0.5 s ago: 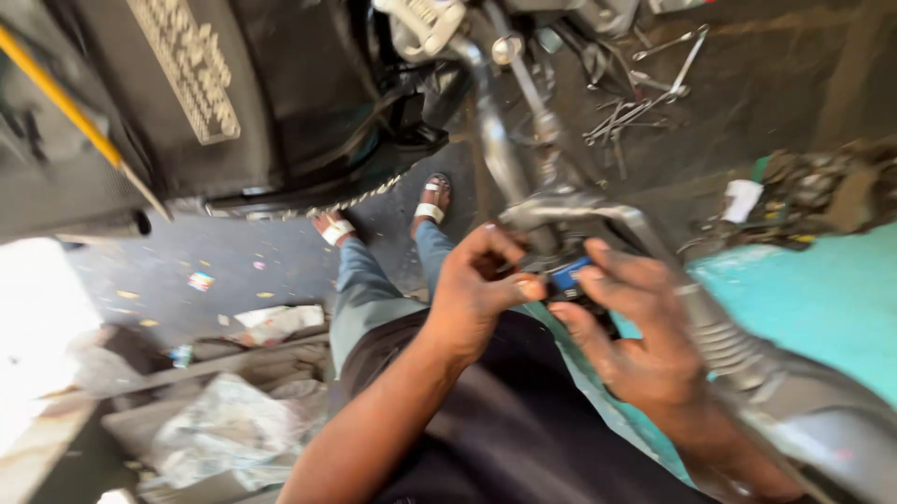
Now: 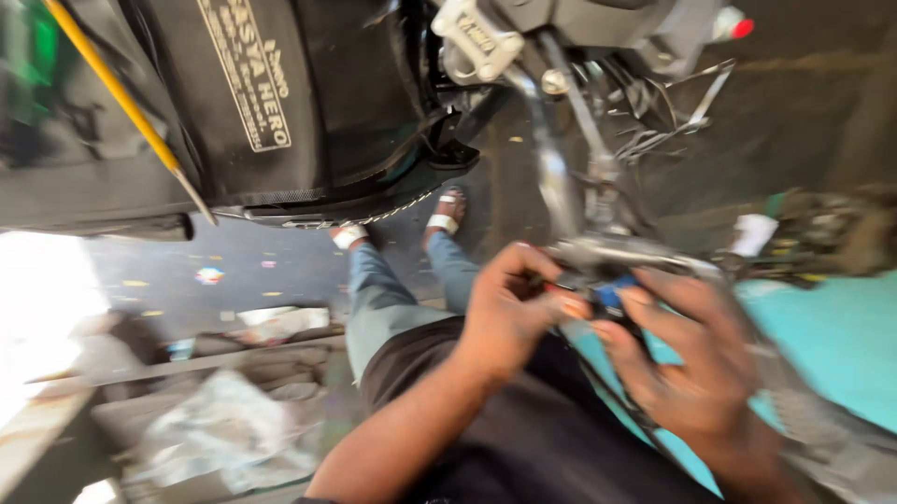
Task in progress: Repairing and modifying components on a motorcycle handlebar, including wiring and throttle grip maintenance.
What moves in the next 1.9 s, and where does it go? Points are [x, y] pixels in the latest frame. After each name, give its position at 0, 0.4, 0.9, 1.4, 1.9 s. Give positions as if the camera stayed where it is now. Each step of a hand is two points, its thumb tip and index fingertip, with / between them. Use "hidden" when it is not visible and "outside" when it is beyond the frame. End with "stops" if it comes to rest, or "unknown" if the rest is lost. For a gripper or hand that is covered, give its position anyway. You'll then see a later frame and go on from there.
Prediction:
black switch housing with blue button: [603, 295] [586, 275] [580, 295] [588, 286] [588, 296]
left hand: [574, 302]/[551, 278] [577, 314]/[538, 282] [573, 302]/[535, 294] [570, 299]/[540, 292] [573, 305]/[543, 297]
right hand: [601, 323]/[633, 297] [600, 312]/[651, 285] [595, 336]/[624, 295] [588, 379]/[618, 316] [581, 373]/[605, 308]

